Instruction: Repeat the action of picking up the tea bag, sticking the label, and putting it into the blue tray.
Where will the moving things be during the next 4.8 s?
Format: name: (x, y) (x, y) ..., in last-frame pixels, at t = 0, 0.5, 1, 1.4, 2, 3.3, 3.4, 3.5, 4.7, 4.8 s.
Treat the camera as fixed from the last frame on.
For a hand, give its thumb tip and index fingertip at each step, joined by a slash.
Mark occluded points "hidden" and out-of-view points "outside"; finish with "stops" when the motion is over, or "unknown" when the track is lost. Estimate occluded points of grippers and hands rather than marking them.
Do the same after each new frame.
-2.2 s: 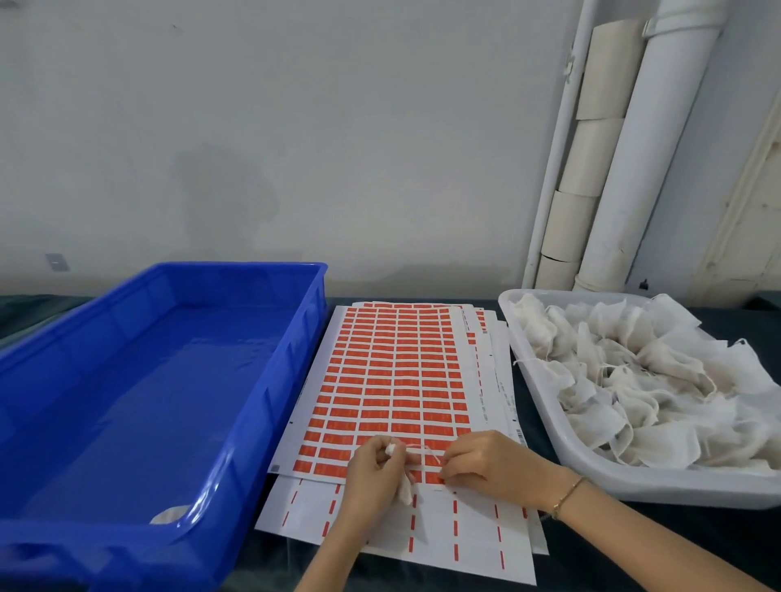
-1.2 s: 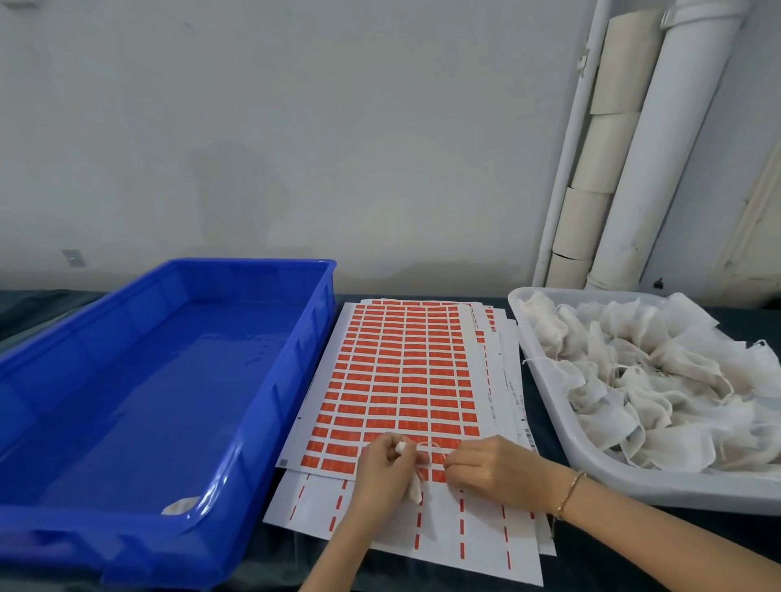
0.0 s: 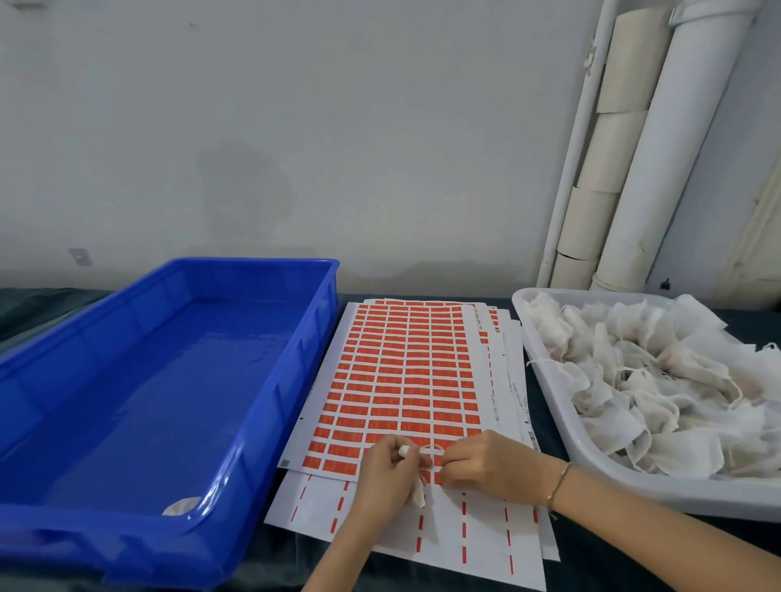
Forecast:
right hand: (451, 488)/(445, 483) (456, 484)/(446, 478) (459, 500)/(452, 491) (442, 465)/(437, 467) (454, 482)/(447, 479) (450, 478)/(443, 478) (453, 480)/(447, 480) (455, 487)/(448, 482) (447, 479)/(445, 482) (444, 479)/(442, 482)

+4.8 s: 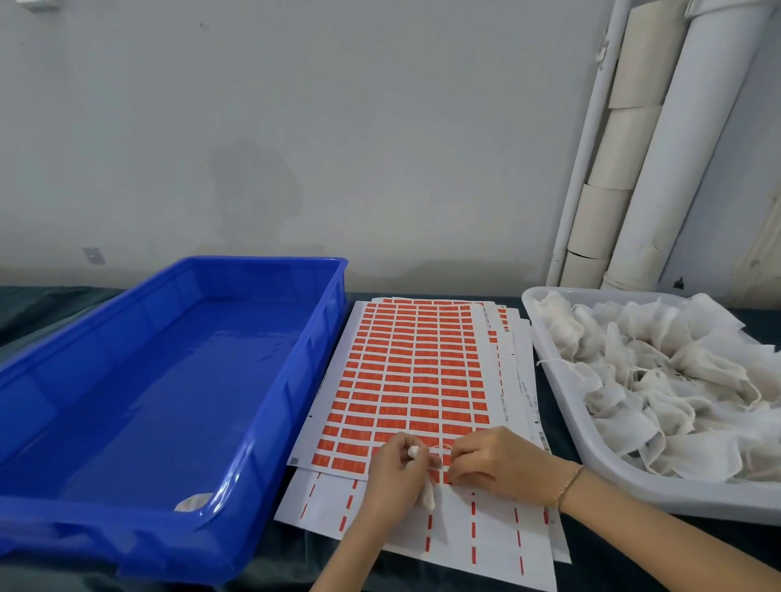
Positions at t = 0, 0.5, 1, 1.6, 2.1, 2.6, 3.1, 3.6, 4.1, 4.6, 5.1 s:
right hand: (453, 479)/(451, 482) (455, 478)/(454, 483) (459, 471)/(445, 465) (465, 494)/(446, 480) (468, 490)/(451, 477) (455, 476)/(449, 475) (464, 487)/(460, 485) (465, 503)/(454, 489) (459, 478)/(452, 477) stops

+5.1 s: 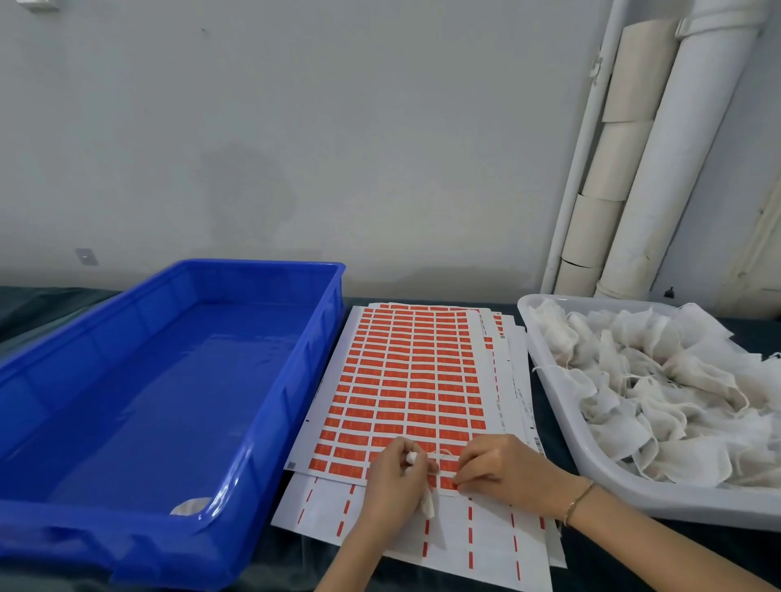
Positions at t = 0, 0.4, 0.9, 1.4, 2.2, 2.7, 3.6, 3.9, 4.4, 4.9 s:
white tea bag: (425, 492) (424, 494) (416, 500) (438, 526) (439, 530) (438, 534) (436, 537) (435, 538) (436, 535) (442, 539)
left hand: (424, 445)/(426, 451) (422, 443)/(425, 444) (436, 483)/(440, 492) (447, 456)/(457, 472) (454, 460)/(451, 456) (459, 469)/(464, 471) (456, 471)/(458, 481) (456, 470)/(459, 477) (454, 472)/(461, 490) (460, 472)/(463, 489)
right hand: (455, 484)/(445, 478) (446, 495)/(439, 479) (439, 491)/(435, 478) (444, 475)/(438, 451) (458, 466)/(445, 445) (458, 471)/(444, 462) (457, 464)/(448, 458) (455, 476)/(441, 461) (452, 478)/(445, 466) (450, 477)/(448, 470)

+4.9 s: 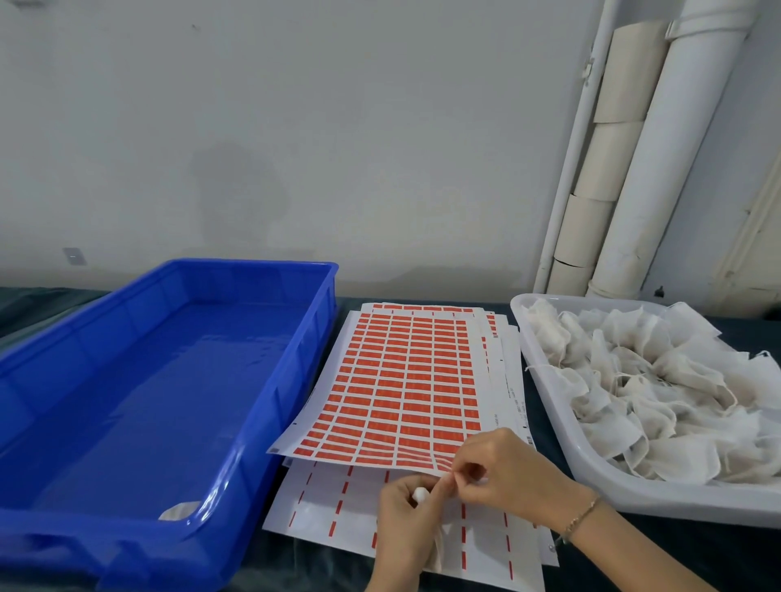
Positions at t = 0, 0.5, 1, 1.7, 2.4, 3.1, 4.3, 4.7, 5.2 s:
white tea bag: (436, 539) (434, 543) (435, 545) (436, 546) (432, 547) (433, 549) (382, 511) (376, 499) (372, 494)
red sticker label: (444, 468) (444, 468) (444, 468) (443, 473) (443, 476) (425, 434) (471, 382) (464, 393) (464, 403)
left hand: (453, 472)/(456, 489) (451, 470)/(453, 475) (452, 470)/(455, 483) (452, 479)/(452, 503) (449, 485)/(444, 498) (453, 488)/(450, 497) (447, 429)/(445, 427) (455, 417)/(448, 414) (445, 409)/(437, 405)
right hand: (443, 477)/(441, 470) (448, 477)/(437, 457) (443, 478)/(438, 467) (440, 481)/(443, 474) (438, 473)/(434, 463) (424, 420)/(426, 416) (459, 365)/(455, 353) (440, 375)/(434, 368) (439, 380)/(429, 373)

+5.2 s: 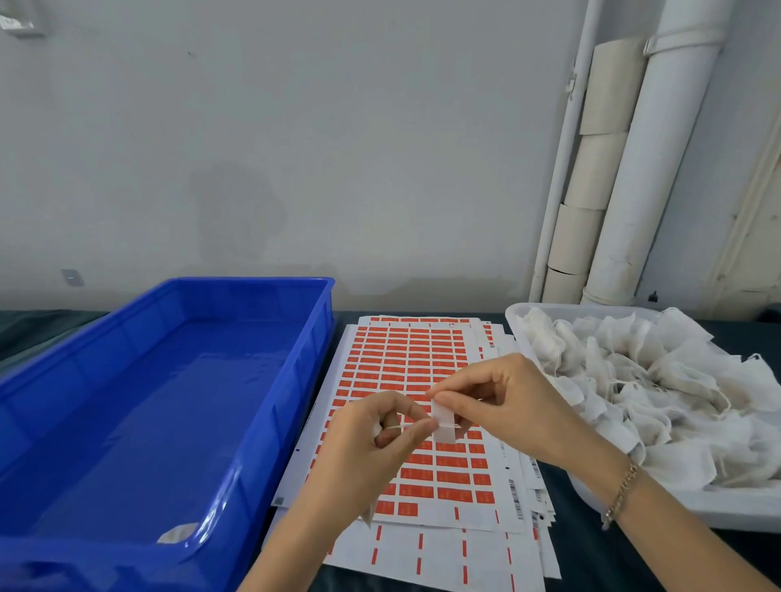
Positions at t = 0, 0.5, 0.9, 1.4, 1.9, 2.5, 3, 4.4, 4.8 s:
white tea bag: (369, 510) (368, 514) (371, 516) (373, 512) (382, 491) (384, 495) (268, 448) hidden hidden
red sticker label: (443, 421) (437, 420) (442, 423) (440, 424) (435, 420) (422, 415) (319, 381) hidden hidden
left hand: (440, 422)/(431, 419) (440, 417)/(435, 422) (440, 422)/(442, 425) (438, 415)/(441, 418) (424, 405)/(431, 419) (420, 401)/(422, 407) (258, 400)/(292, 379) (587, 361)/(598, 343) (613, 383)/(625, 366)
right hand: (433, 394)/(423, 387) (431, 407)/(424, 387) (438, 415)/(434, 406) (441, 411)/(436, 403) (449, 431)/(434, 412) (428, 421)/(427, 395) (317, 377)/(317, 377) (612, 371)/(620, 358) (641, 389)/(639, 402)

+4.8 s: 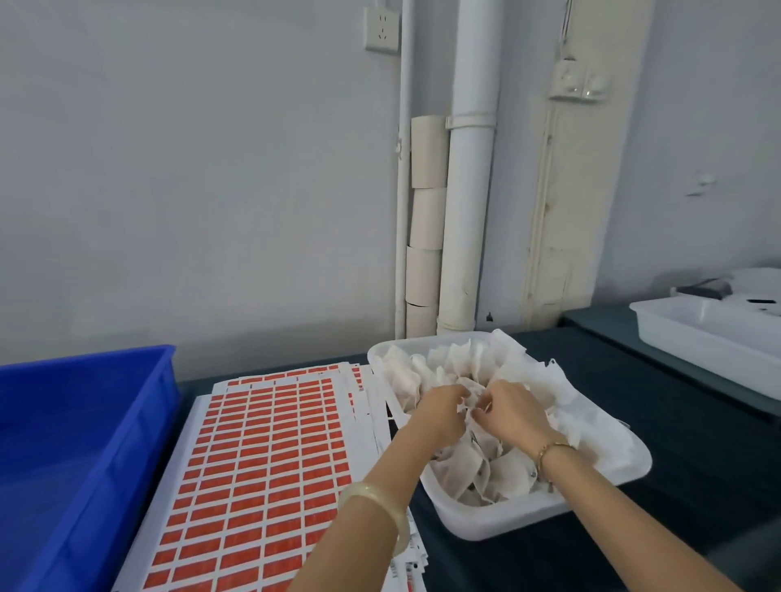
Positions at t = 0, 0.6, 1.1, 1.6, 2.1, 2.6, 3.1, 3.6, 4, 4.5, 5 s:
white tea bag: (471, 400) (464, 367) (297, 392) (286, 455) (253, 482) (269, 488) (284, 500) (258, 454) (275, 452) (285, 466) (281, 471)
left hand: (459, 408)/(467, 390) (461, 347)/(458, 358) (313, 387)/(305, 390) (283, 410)/(265, 380) (271, 426)/(268, 420) (279, 427)/(282, 435) (301, 439)/(301, 446) (283, 431)/(288, 412) (287, 433)/(305, 434) (282, 438)/(281, 424) (281, 437)/(288, 445)
right hand: (479, 410)/(479, 422) (451, 340)/(452, 336) (288, 394)/(298, 363) (281, 414)/(284, 400) (280, 430)/(278, 391) (281, 436)/(269, 428) (311, 392)/(310, 382) (327, 431)/(327, 421) (291, 446)/(284, 451) (294, 444)/(292, 434) (297, 438)/(302, 432)

